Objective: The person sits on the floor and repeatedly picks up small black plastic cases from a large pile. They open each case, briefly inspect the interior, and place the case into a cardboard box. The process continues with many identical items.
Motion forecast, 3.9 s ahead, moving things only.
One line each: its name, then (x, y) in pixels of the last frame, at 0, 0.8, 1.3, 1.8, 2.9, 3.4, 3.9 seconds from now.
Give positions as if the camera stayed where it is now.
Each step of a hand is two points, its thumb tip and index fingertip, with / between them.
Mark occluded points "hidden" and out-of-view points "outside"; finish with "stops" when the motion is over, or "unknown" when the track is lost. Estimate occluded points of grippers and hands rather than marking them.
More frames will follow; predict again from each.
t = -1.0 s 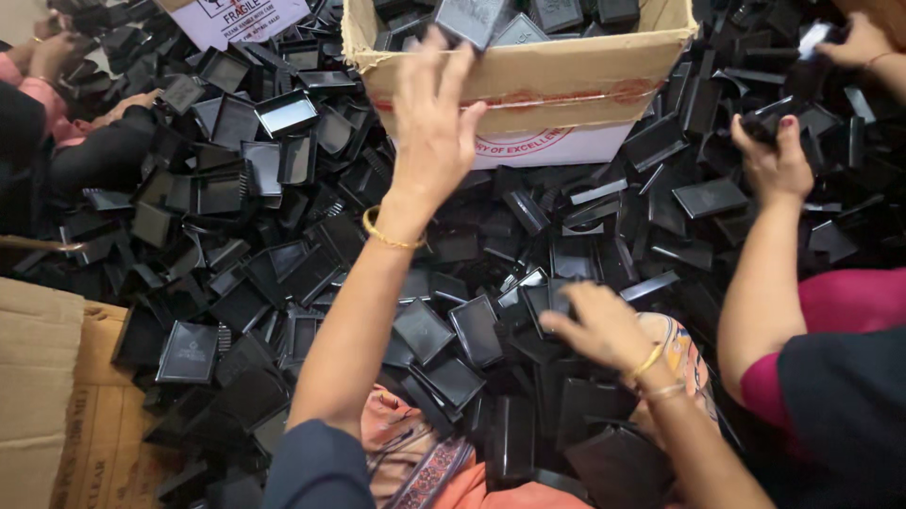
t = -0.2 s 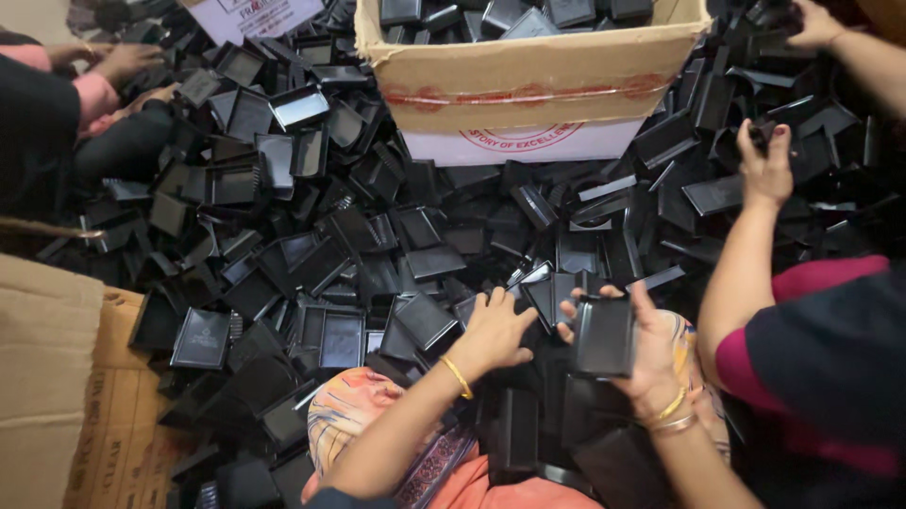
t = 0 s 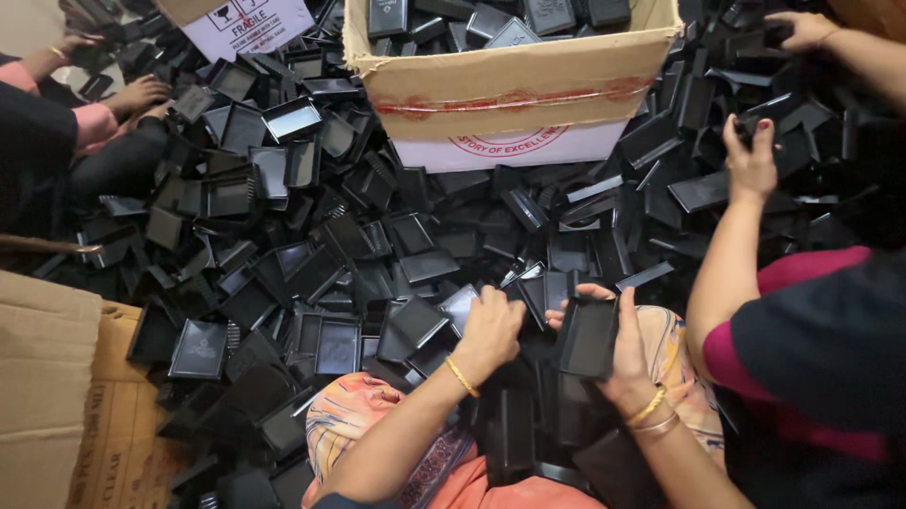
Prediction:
black plastic case: (587, 336) (567, 341) (587, 330) (534, 187) outside stops
black plastic case: hidden hidden hidden (569, 246) (594, 235) (551, 278) (547, 291)
ribbed black plastic case half: hidden hidden hidden hidden (436, 217) (542, 285) (543, 297)
left hand: (512, 336)/(512, 306) (560, 406)/(551, 335) (553, 381)/(544, 329) (484, 211)/(501, 182) (438, 241)/(419, 225) (548, 343)/(529, 281) (546, 354)/(527, 293)
right hand: (632, 288)/(582, 288) (634, 324)/(600, 266) (669, 289)/(608, 304) (585, 258)/(585, 245) (647, 228)/(603, 216) (586, 287)/(603, 213) (580, 310)/(596, 231)

